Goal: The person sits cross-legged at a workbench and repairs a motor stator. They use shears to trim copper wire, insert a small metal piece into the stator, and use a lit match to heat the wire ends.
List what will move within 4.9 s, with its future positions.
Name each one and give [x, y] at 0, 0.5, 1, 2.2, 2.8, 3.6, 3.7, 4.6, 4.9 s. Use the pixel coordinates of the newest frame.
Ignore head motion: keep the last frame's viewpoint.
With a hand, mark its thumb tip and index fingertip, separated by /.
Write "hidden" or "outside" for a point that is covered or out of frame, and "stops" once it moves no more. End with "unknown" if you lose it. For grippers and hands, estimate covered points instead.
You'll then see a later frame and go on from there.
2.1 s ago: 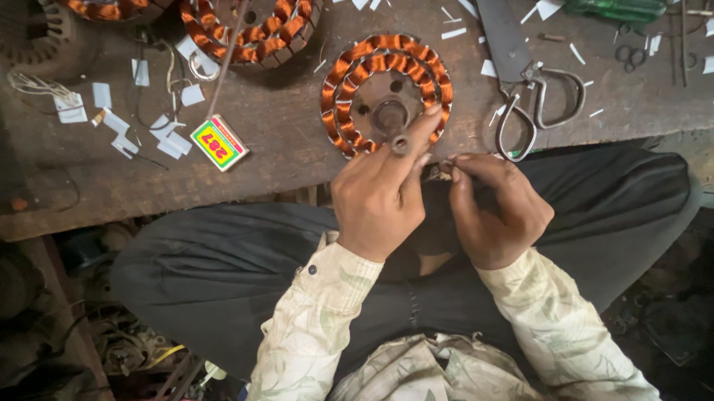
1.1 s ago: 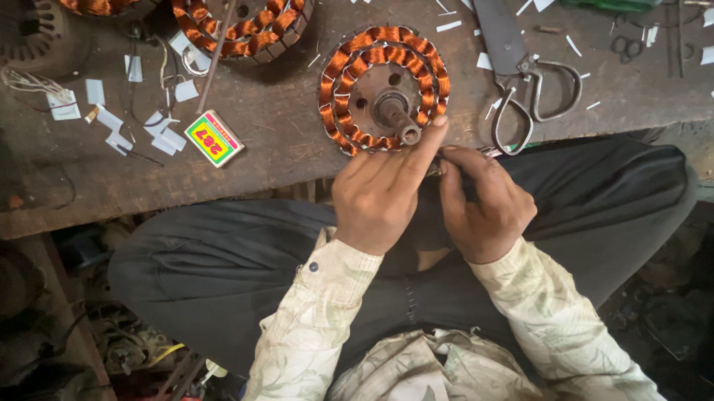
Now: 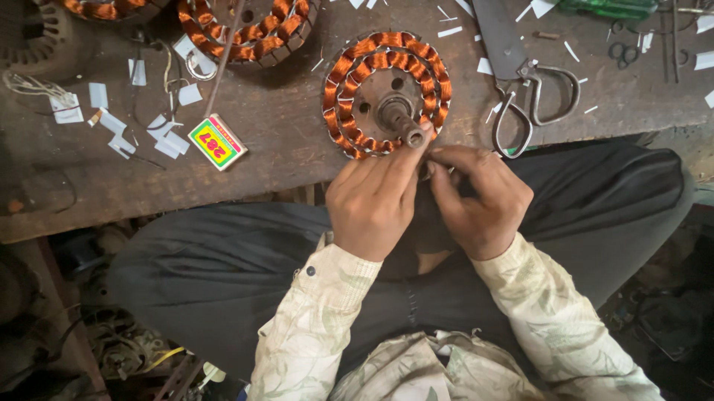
copper-wound motor stator with shaft: [387, 96] [383, 98] [371, 96] [381, 100] [388, 95] stops
left hand: [410, 160]/[417, 132] [411, 152]/[415, 123] [403, 155]/[383, 113] [402, 153]/[393, 142] [403, 167]/[348, 104] [398, 167]/[386, 132] [398, 167]/[386, 136] [397, 163]/[385, 139] [396, 162]/[384, 140]
right hand: [436, 163]/[440, 149] [430, 148]/[438, 141] [416, 157]/[420, 141] [422, 150]/[425, 133] [437, 144]/[442, 132] [422, 142]/[425, 120] [424, 142]/[414, 118] [448, 143]/[422, 135] [432, 154]/[429, 125]

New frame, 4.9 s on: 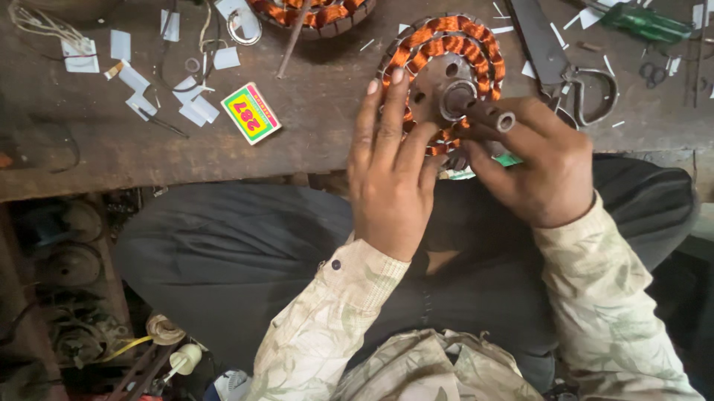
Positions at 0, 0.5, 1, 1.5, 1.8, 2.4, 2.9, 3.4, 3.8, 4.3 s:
right hand: [476, 150]/[479, 120] [464, 139]/[471, 115] [465, 143]/[458, 120] [481, 150]/[477, 134] [470, 157]/[473, 140] [467, 147]/[476, 135] [472, 144]/[476, 123] [465, 134]/[469, 120] [463, 133]/[471, 116] [467, 144]/[483, 130]

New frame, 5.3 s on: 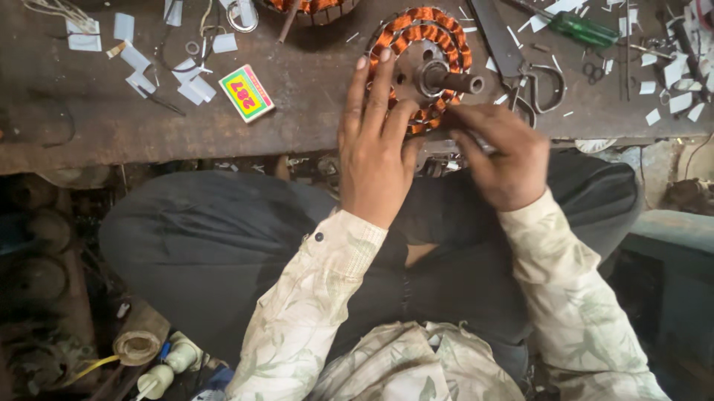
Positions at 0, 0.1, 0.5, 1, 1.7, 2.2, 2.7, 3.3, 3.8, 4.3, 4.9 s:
copper-wound motor stator with shaft: [419, 69] [419, 72] [418, 69] [415, 65] [419, 73] [416, 68] [417, 69] [418, 66] [431, 53] [500, 8] outside
left hand: [417, 139]/[413, 111] [414, 140]/[410, 113] [418, 137]/[410, 110] [417, 134]/[408, 109] [422, 141]/[413, 111] [419, 133]/[409, 103] [420, 136]/[410, 106] [416, 133]/[411, 99] [441, 115]/[430, 75] outside outside
right hand: [454, 131]/[454, 109] [467, 119]/[467, 108] [462, 114]/[447, 96] [440, 115]/[440, 95] [437, 121]/[439, 88] [433, 106]/[459, 99] [438, 114]/[445, 91] [453, 108]/[448, 84] [460, 109]/[474, 79] [535, 5]/outside [487, 13]/outside

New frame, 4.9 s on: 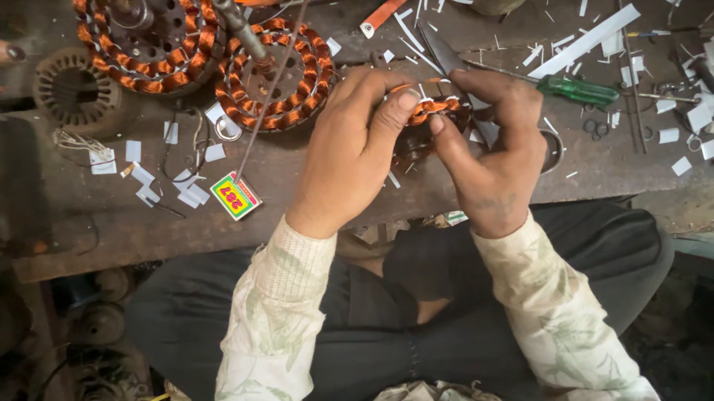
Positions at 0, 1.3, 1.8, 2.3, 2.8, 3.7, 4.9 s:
copper-wound motor stator with shaft: [424, 114] [421, 127] [417, 122] [420, 124] [432, 182] [415, 212] [406, 212]
left hand: [408, 97]/[407, 84] [403, 100]/[401, 90] [401, 100]/[397, 87] [403, 102]/[401, 85] [430, 231]/[426, 180] [429, 280]/[428, 211] [408, 226]/[381, 176]
right hand: [439, 124]/[463, 81] [431, 133]/[456, 121] [423, 132]/[428, 116] [436, 138]/[430, 116] [459, 215]/[507, 176] [434, 229]/[470, 201] [425, 228]/[459, 214]

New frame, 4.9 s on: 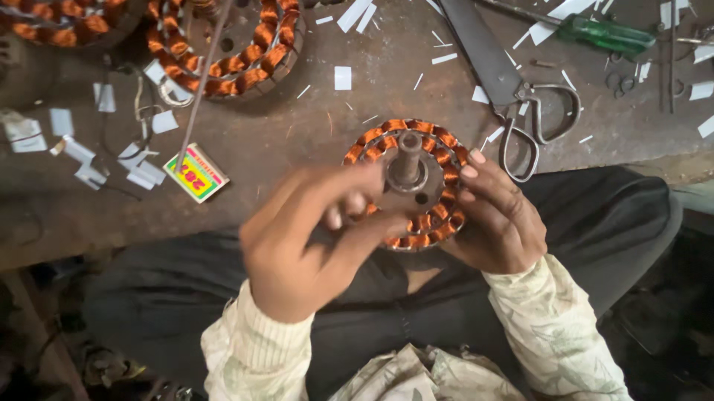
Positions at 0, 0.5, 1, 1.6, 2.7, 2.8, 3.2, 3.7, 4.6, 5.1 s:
copper-wound motor stator with shaft: [406, 185] [405, 130] [397, 109] [397, 109] [397, 109] [397, 109] [397, 109] [384, 99] [391, 80] [391, 80]
yellow and green 287 matchbox: [196, 173] [196, 173] [196, 173] [196, 173] [196, 173] [196, 173] [196, 173] [196, 173] [350, 264] [406, 279]
large steel shears: [513, 96] [509, 88] [519, 66] stops
left hand: [409, 219]/[376, 160] [437, 153]/[429, 122] [385, 189]/[372, 161] [368, 274]/[366, 268] [374, 222]/[390, 221] [368, 235]/[385, 233] [364, 247]/[378, 245] [401, 286]/[418, 288] [376, 302]/[329, 245] [413, 315]/[404, 275]
right hand: [427, 206]/[467, 193] [485, 177]/[539, 141] [506, 174]/[518, 170] [361, 203]/[352, 201] [386, 291]/[392, 272] [410, 284]/[412, 265] [377, 151]/[387, 100] [405, 161]/[406, 101] [432, 288]/[455, 274] [438, 315]/[435, 316]

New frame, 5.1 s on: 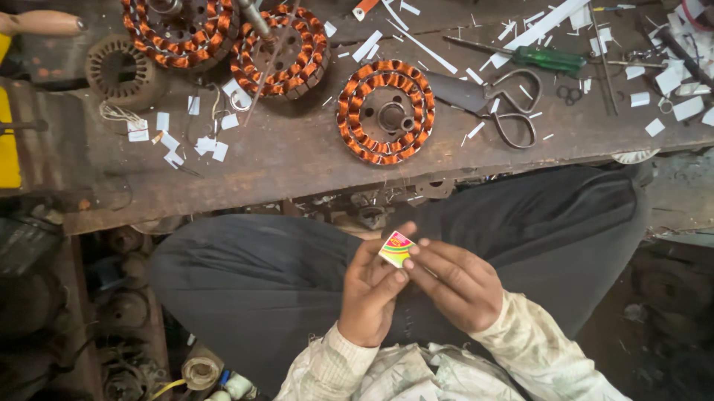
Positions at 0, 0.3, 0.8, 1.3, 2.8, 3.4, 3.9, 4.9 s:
yellow and green 287 matchbox: [397, 250] [413, 260] [408, 272] [404, 269] [315, 192] [294, 168] stops
wooden matchstick: hidden hidden hidden [426, 281] [547, 202] [517, 189] [508, 193] [435, 191]
left hand: [403, 276]/[395, 246] [407, 265]/[401, 255] [406, 274]/[389, 262] [401, 273]/[380, 254] [330, 223]/[301, 199] [384, 205]/[392, 191] [406, 192]/[434, 184] [407, 239]/[424, 232]
right hand: [424, 275]/[416, 260] [427, 266]/[437, 238] [431, 284]/[437, 275] [434, 286]/[441, 280] [558, 193]/[562, 185] [536, 191]/[522, 173] [528, 194]/[512, 184] [449, 186]/[451, 174]

